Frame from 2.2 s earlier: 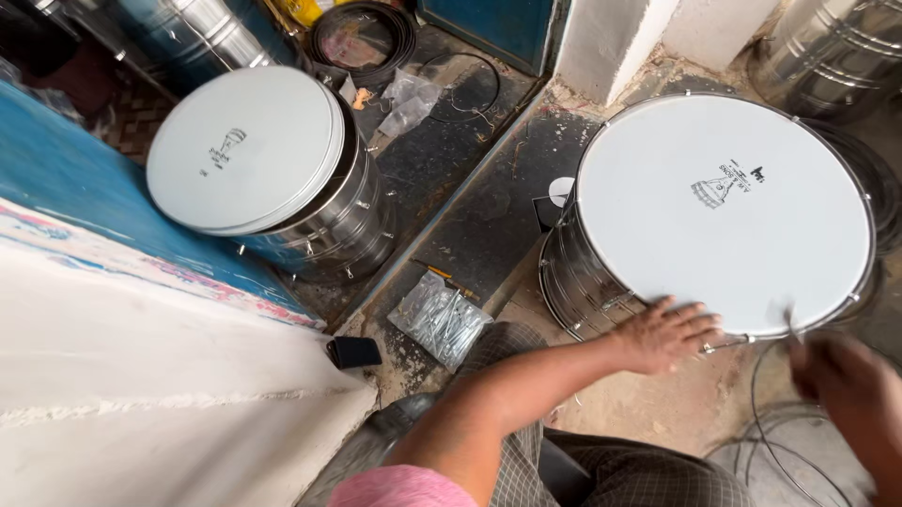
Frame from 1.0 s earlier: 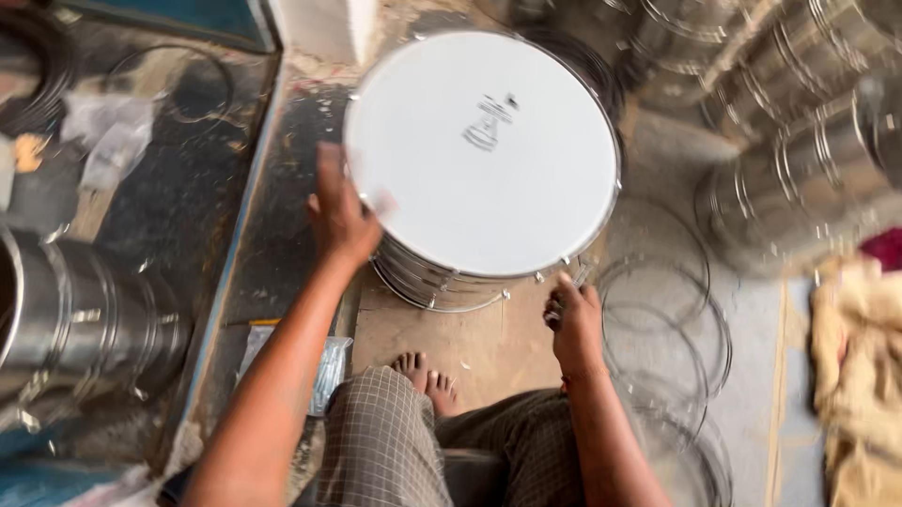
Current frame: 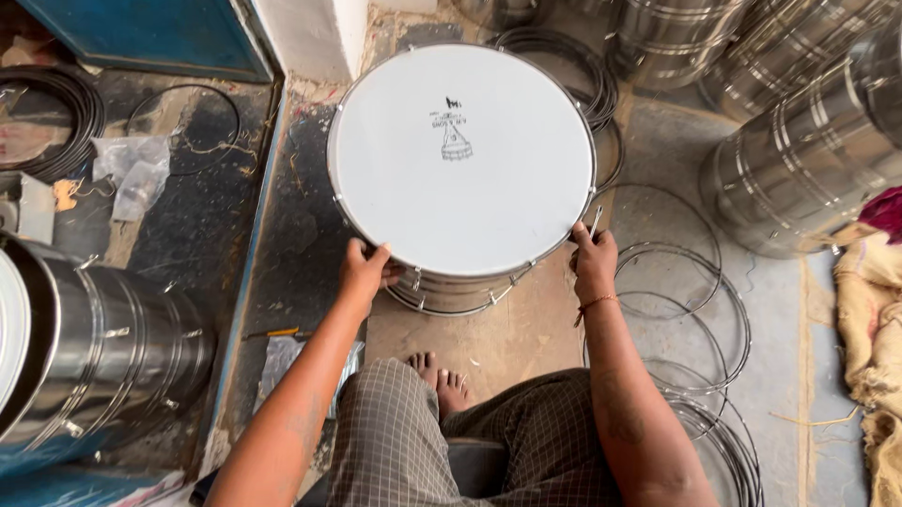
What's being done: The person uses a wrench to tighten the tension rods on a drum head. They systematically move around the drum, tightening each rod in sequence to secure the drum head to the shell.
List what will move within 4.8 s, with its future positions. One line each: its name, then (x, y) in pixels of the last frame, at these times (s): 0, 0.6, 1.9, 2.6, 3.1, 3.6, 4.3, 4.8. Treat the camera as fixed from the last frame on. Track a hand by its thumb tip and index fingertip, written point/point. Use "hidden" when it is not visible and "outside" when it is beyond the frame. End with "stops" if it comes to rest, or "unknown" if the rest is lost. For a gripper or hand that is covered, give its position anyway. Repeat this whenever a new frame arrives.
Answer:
steel drum with white printed head: (461, 169) (460, 168) (459, 160) (452, 150) (452, 150) (444, 154) stops
small steel wrench: (593, 230) (605, 252) (533, 286) (528, 272) (493, 317) (477, 311) (514, 288) (496, 295)
left hand: (387, 247)/(378, 250) (466, 245)/(446, 243) (552, 251)/(551, 203) (544, 252)/(544, 207) (544, 241)/(547, 195) (536, 242)/(540, 194) (535, 241)/(536, 195) (529, 242)/(532, 194)
right hand: (578, 224)/(580, 235) (624, 239)/(597, 245) (529, 290)/(527, 295) (526, 280)/(523, 289) (493, 324)/(488, 322) (475, 301)/(472, 298) (518, 295)/(515, 298) (501, 297)/(490, 301)

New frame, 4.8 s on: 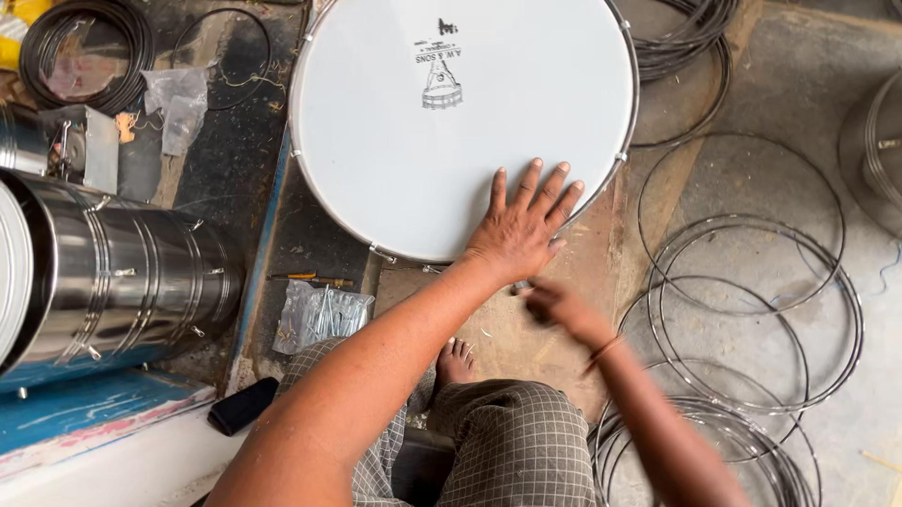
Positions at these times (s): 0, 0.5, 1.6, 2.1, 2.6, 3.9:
steel drum with white printed head: (464, 113) (467, 108) (481, 132) (489, 123) (512, 122) (504, 123)
small steel wrench: (521, 289) (546, 292) (563, 340) (376, 300) (386, 324) (382, 323)
left hand: (562, 241)/(576, 179) (566, 242)/(581, 182) (589, 253)/(597, 205) (576, 294)/(585, 242) (570, 302)/(590, 261) (566, 307)/(587, 265)
right hand: (526, 292)/(514, 293) (546, 304)/(545, 306) (578, 342)/(583, 347) (395, 309)/(386, 302) (403, 332)/(409, 326) (397, 330)/(400, 322)

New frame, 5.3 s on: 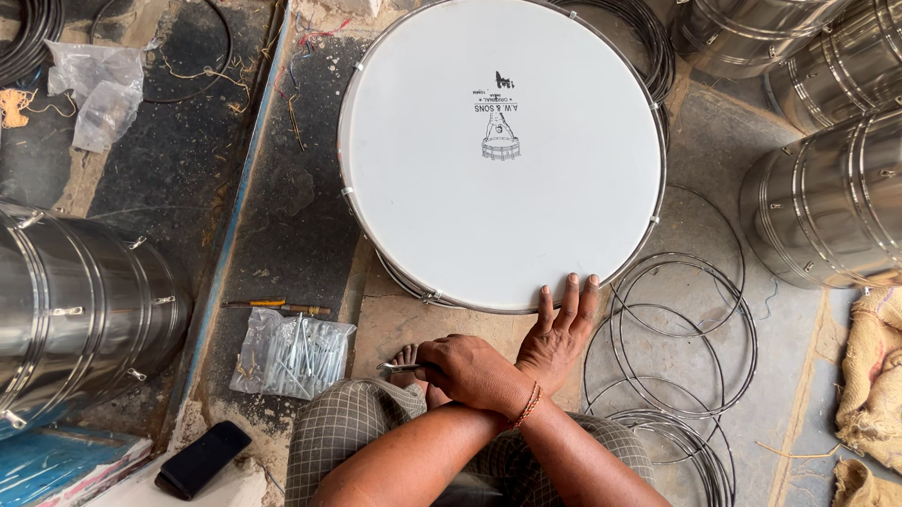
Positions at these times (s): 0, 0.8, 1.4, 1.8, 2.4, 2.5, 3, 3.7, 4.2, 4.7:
steel drum with white printed head: (502, 156) (498, 157) (479, 150) (490, 146) (493, 155) (496, 160) (510, 172) (503, 169) (512, 179) (473, 198)
small steel wrench: (404, 368) (407, 366) (654, 256) (630, 242) (656, 270) (620, 327) (537, 369) (510, 347) (556, 308) (553, 245)
left hand: (566, 331)/(583, 297) (569, 330)/(582, 297) (377, 165)/(337, 120) (336, 146)/(328, 155) (393, 250)/(383, 248) (399, 256)/(388, 253) (408, 255)/(393, 253) (391, 242)/(379, 244) (382, 221)/(381, 218) (462, 212)/(470, 202)
right hand: (420, 377)/(426, 366) (423, 372)/(427, 364) (645, 239)/(649, 246) (609, 251)/(625, 255) (660, 272)/(650, 268) (625, 322)/(616, 315) (535, 381)/(532, 377) (514, 338)/(514, 337) (567, 312)/(564, 317) (539, 261)/(557, 226)

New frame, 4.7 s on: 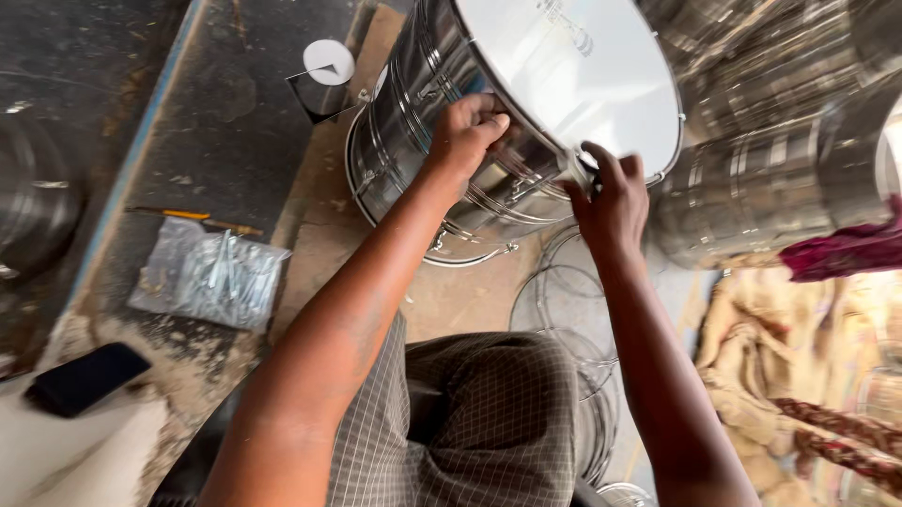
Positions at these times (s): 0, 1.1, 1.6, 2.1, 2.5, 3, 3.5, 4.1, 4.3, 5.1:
steel drum with white printed head: (514, 113) (534, 125) (538, 107) (553, 97) (539, 76) (553, 71) (543, 71) (554, 54) (543, 63) (543, 66)
small steel wrench: (582, 169) (649, 130) (512, 241) (569, 291) (513, 278) (505, 273) (496, 268) (519, 263) (526, 261) (526, 251)
left hand: (505, 120)/(513, 114) (527, 123)/(518, 111) (431, 126)/(417, 131) (480, 115)/(468, 92) (624, 227)/(651, 167) (595, 223)/(635, 177) (594, 232)/(629, 168) (602, 240)/(629, 169) (602, 234)/(629, 162) (598, 234)/(627, 162)
right hand: (564, 184)/(592, 151) (623, 128)/(640, 134) (501, 254)/(509, 229) (571, 305)/(555, 304) (513, 260)/(501, 254) (541, 243)/(539, 247) (499, 254)/(491, 248) (538, 227)/(530, 227) (527, 266)/(516, 263) (490, 249)/(482, 242)

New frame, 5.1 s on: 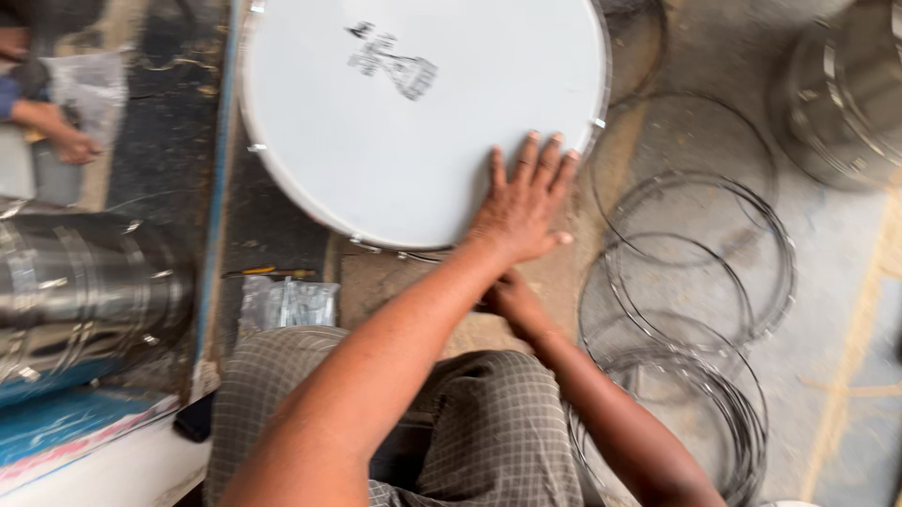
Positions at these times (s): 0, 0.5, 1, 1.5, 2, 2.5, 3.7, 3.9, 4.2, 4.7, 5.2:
steel drum with white printed head: (424, 101) (396, 95) (416, 107) (406, 112) (409, 105) (397, 116) (403, 128) (411, 122) (410, 138) (387, 130) (421, 109)
small steel wrench: (521, 268) (520, 261) (508, 275) (495, 289) hidden hidden (485, 299) (495, 288) (509, 271) hidden hidden
left hand: (568, 240)/(570, 151) (554, 232)/(551, 142) (564, 236)/(566, 147) (559, 230)/(559, 144) (560, 239)/(566, 151) (552, 228)/(554, 142) (519, 210)/(557, 157) (526, 224)/(554, 161) (520, 222)/(552, 166) (507, 214)/(535, 156) (524, 232)/(556, 174)
right hand: (480, 279)/(476, 271) (519, 274)/(512, 264) (517, 278)/(512, 272) (494, 288)/(492, 294) (539, 248)/(534, 246) (474, 257)/(466, 248) (481, 297)/(481, 295) (456, 272)/(451, 260) (515, 268)/(501, 268) (453, 279)/(445, 269) (528, 255)/(525, 256)

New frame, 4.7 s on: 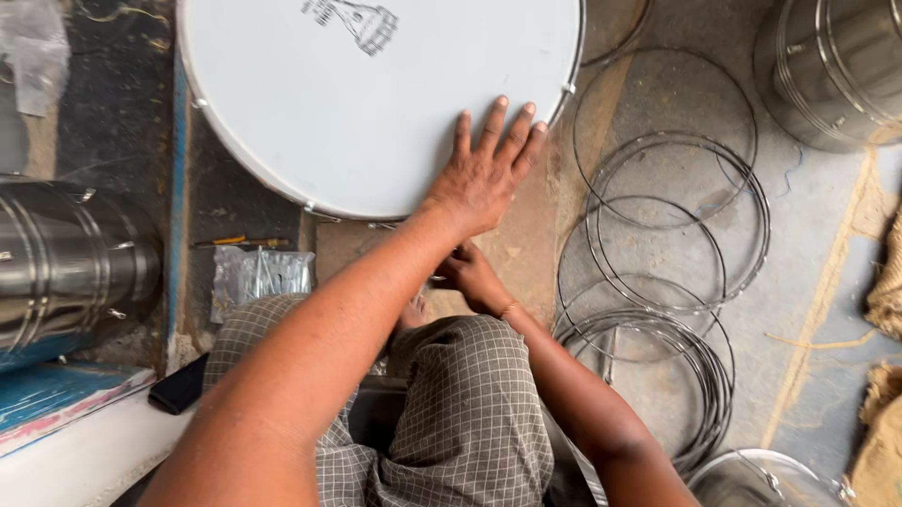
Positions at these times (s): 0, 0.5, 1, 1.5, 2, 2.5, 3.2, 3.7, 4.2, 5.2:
steel drum with white printed head: (381, 85) (419, 64) (381, 68) (419, 72) (386, 58) (398, 66) (402, 67) (404, 68) (400, 60) (402, 71)
left hand: (503, 188)/(538, 126) (519, 209)/(559, 149) (490, 184)/(535, 126) (530, 205)/(564, 141) (497, 185)/(538, 124) (510, 196)/(549, 132) (520, 194)/(551, 132) (513, 199)/(553, 141) (510, 199)/(554, 138) (512, 190)/(555, 129)
right hand: (442, 252)/(436, 240) (523, 233)/(520, 234) (430, 250)/(425, 241) (517, 246)/(511, 249) (428, 238)/(420, 231) (509, 248)/(502, 252) (512, 238)/(510, 247) (433, 249)/(426, 242) (439, 247)/(435, 240) (451, 233)/(440, 232)

